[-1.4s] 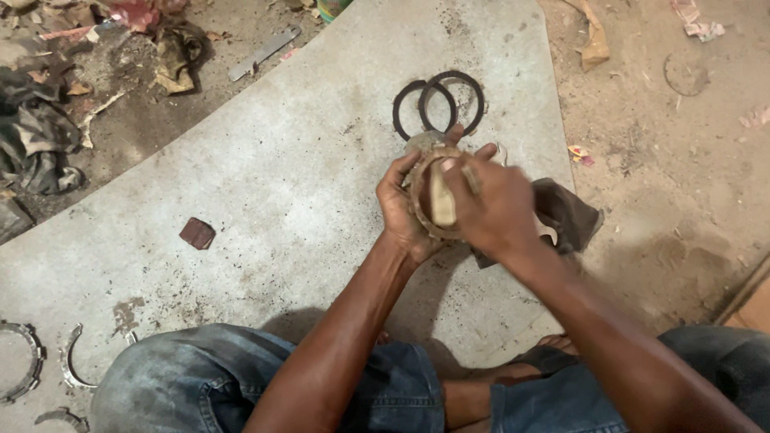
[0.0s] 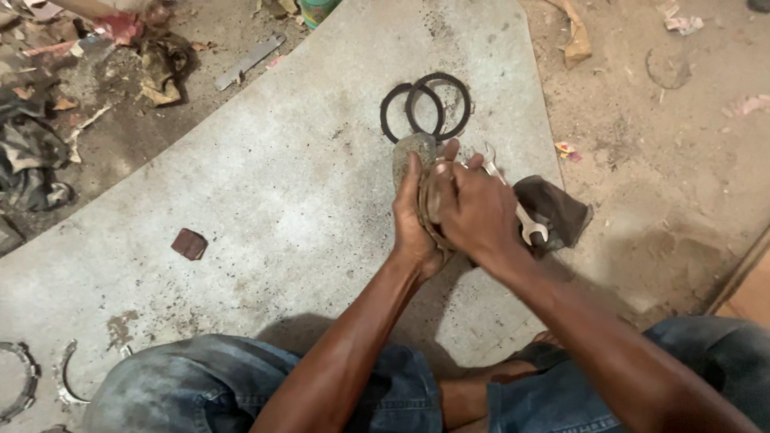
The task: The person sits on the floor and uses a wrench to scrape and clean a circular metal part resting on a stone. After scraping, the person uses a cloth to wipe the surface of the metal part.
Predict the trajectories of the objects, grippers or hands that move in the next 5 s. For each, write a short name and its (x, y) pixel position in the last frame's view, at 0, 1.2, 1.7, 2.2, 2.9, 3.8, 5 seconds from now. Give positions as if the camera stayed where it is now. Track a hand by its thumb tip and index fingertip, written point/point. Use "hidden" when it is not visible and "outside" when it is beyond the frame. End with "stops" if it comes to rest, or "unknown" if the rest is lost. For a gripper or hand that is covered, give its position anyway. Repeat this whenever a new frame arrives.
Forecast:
toothed metal clutch ring: (443, 207) (447, 205) (448, 207) (450, 206) (446, 208) (440, 205) (415, 186)
small tan scrubbing block: (434, 198) (440, 195) (427, 217) (426, 217) (426, 212) (418, 215) (420, 239)
left hand: (407, 157)/(457, 145) (415, 158)/(468, 159) (417, 156)/(474, 154) (420, 158)/(471, 157) (411, 151)/(476, 155) (378, 153)/(462, 155) (348, 145)/(438, 141)
right hand: (443, 163)/(446, 183) (436, 177)/(446, 197) (433, 177)/(441, 201) (441, 185)/(441, 189) (436, 177)/(444, 199) (411, 193)/(420, 200) (407, 211)/(412, 207)

